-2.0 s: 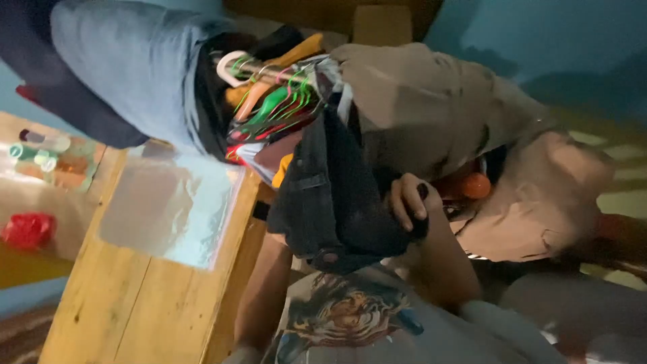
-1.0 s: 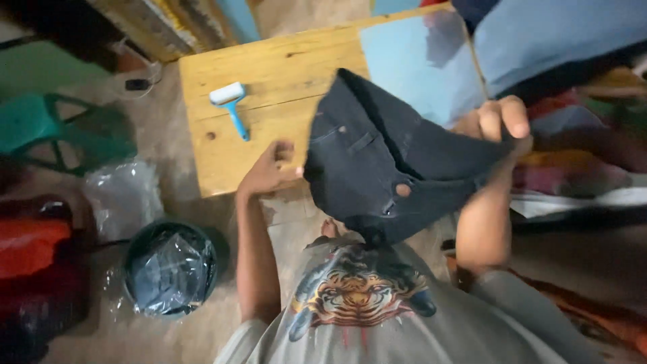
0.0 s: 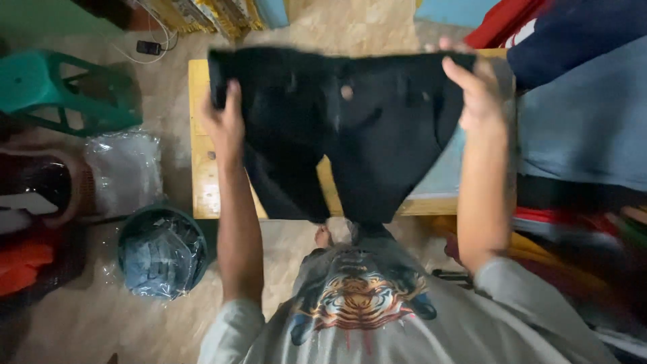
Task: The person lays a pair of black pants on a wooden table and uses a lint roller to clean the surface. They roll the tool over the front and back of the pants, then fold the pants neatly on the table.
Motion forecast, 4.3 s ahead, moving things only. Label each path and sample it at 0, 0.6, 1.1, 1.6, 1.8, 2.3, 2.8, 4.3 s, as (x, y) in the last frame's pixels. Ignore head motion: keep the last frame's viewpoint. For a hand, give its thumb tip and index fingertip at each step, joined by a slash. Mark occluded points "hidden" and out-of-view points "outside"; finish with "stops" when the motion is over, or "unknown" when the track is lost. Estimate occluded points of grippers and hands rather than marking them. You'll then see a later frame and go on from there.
black pants: (329, 147) (327, 141) (312, 145) (317, 144) (317, 138) (317, 138) (319, 143) (317, 146)
left hand: (239, 83)/(239, 84) (311, 162)/(297, 142) (296, 173)/(281, 154) (313, 133)/(317, 108) (310, 132)/(316, 107) (313, 131)/(317, 109) (314, 131)/(320, 116) (315, 105)/(308, 81)
right hand: (440, 58)/(443, 42) (349, 159)/(358, 132) (331, 178)/(334, 152) (317, 107)/(323, 107) (322, 104)/(326, 111) (314, 92)/(328, 104) (326, 95)/(334, 107) (317, 133)/(323, 116)

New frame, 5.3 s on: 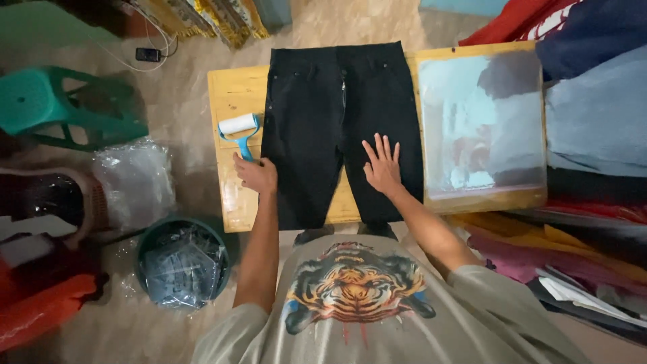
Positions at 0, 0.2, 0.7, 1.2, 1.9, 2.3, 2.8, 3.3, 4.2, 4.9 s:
black pants: (342, 150) (342, 150) (342, 150) (342, 150) (341, 176) stops
blue and white lint roller: (241, 139) (242, 138) (305, 148) (305, 148) (310, 154) (306, 132) (301, 122) (381, 85) (280, 117) (281, 140)
left hand: (261, 162)/(236, 154) (254, 161)/(239, 154) (302, 171)/(293, 161) (304, 170)/(295, 159) (307, 178)/(298, 166) (299, 155)/(291, 142) (295, 140)/(286, 134) (366, 102)/(365, 86) (267, 131)/(267, 117) (287, 162)/(277, 157)
right hand: (365, 164)/(362, 142) (355, 160)/(359, 140) (356, 176)/(358, 154) (366, 177)/(368, 155) (374, 178)/(378, 159) (374, 149)/(381, 126) (371, 138)/(384, 115) (369, 140)/(386, 115) (370, 139)/(387, 115) (321, 140)/(334, 113)

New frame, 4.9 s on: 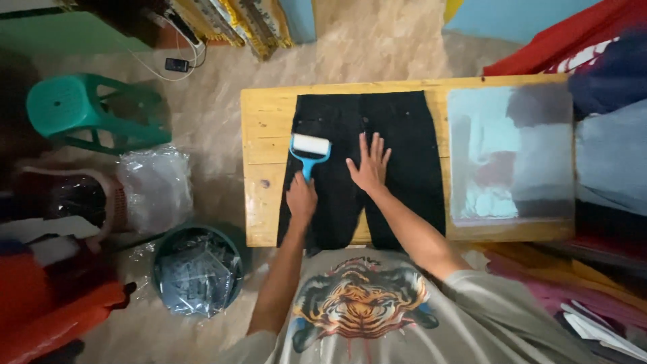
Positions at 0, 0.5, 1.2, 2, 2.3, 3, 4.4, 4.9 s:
black pants: (359, 194) (359, 194) (359, 161) (361, 169) stops
blue and white lint roller: (308, 158) (317, 158) (318, 147) (309, 114) (301, 132) (301, 140) (387, 151) (419, 112)
left hand: (312, 179)/(303, 174) (318, 178)/(311, 170) (316, 163)/(310, 147) (312, 134)/(302, 116) (298, 155)/(291, 135) (301, 162)/(293, 143) (386, 176)/(380, 153) (418, 136)/(409, 115)
right hand: (349, 161)/(363, 135) (350, 155)/(370, 132) (347, 164)/(357, 137) (351, 169)/(358, 138) (352, 170)/(358, 140) (352, 170)/(359, 140) (406, 182)/(422, 159) (397, 191)/(418, 166)

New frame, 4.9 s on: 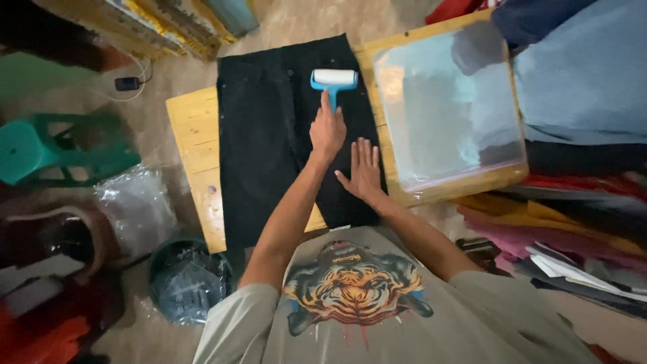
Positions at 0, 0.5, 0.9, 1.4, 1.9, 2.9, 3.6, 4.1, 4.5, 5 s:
black pants: (300, 157) (300, 157) (300, 157) (300, 157) (300, 157) (300, 157) (300, 157) (293, 133) (287, 115) (288, 117)
blue and white lint roller: (334, 87) (340, 133) (339, 111) (304, 156) (267, 159) (261, 182) (270, 168) (266, 129) (254, 122) (239, 188)
left hand: (339, 112)/(326, 93) (341, 158)/(332, 136) (336, 135)/(329, 119) (297, 179)/(293, 165) (274, 181)/(263, 170) (267, 198)/(258, 192) (281, 188)/(269, 181) (277, 150)/(266, 142) (261, 143)/(251, 135) (238, 208)/(234, 200)
right hand: (336, 171)/(352, 142) (339, 175)/(351, 140) (340, 175)/(353, 140) (338, 175)/(351, 141) (334, 175)/(349, 142) (328, 196)/(348, 163) (327, 193)/(348, 160) (323, 161)/(343, 126) (326, 156)/(340, 123) (367, 174)/(373, 154)

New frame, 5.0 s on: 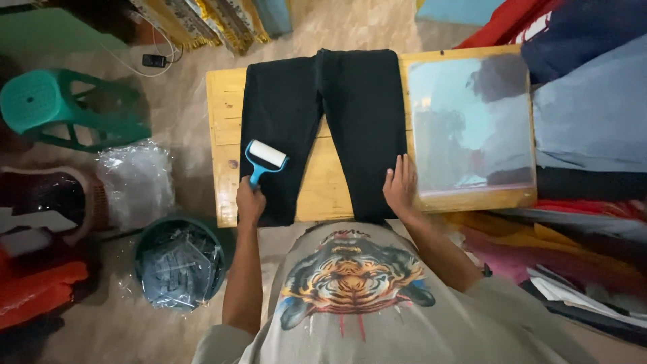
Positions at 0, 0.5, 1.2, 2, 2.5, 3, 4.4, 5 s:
blue and white lint roller: (262, 166) (350, 147) (352, 163) (277, 180) (265, 144) (265, 164) (269, 87) (260, 137)
left hand: (258, 185)/(254, 177) (347, 164)/(335, 163) (344, 179)/(340, 176) (276, 194)/(268, 192) (265, 160)/(258, 161) (264, 181)/(257, 168) (271, 104)/(261, 90) (264, 157)/(253, 147)
right hand: (390, 171)/(399, 153) (399, 165)/(405, 172) (398, 205)/(411, 206) (349, 184)/(352, 159) (350, 185)/(352, 161) (352, 177)/(354, 160) (353, 160)/(357, 139) (354, 159)/(357, 138)

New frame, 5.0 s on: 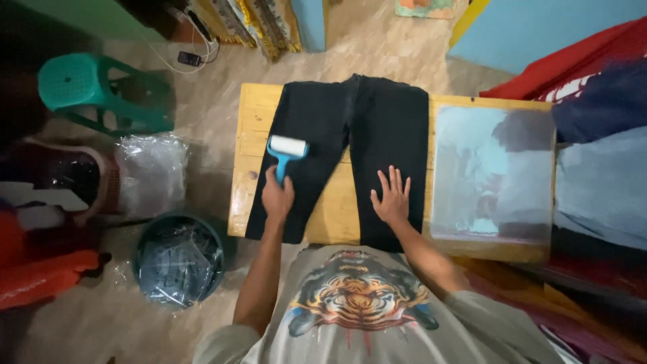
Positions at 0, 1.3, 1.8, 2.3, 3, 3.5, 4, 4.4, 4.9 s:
blue and white lint roller: (285, 157) (316, 136) (282, 155) (286, 184) (382, 169) (388, 118) (381, 175) (405, 122) (350, 158)
left hand: (286, 176)/(277, 165) (312, 159)/(306, 146) (281, 177)/(275, 164) (284, 203)/(278, 193) (370, 186)/(368, 175) (387, 140)/(378, 130) (382, 194)/(374, 184) (406, 146)/(397, 136) (342, 184)/(333, 177)
right hand: (372, 191)/(378, 171) (373, 192)/(379, 172) (373, 192)/(379, 172) (380, 199)/(385, 182) (388, 217)/(401, 195) (392, 206)/(398, 207) (396, 210)/(399, 208) (396, 208)/(397, 207) (402, 201)/(403, 198)

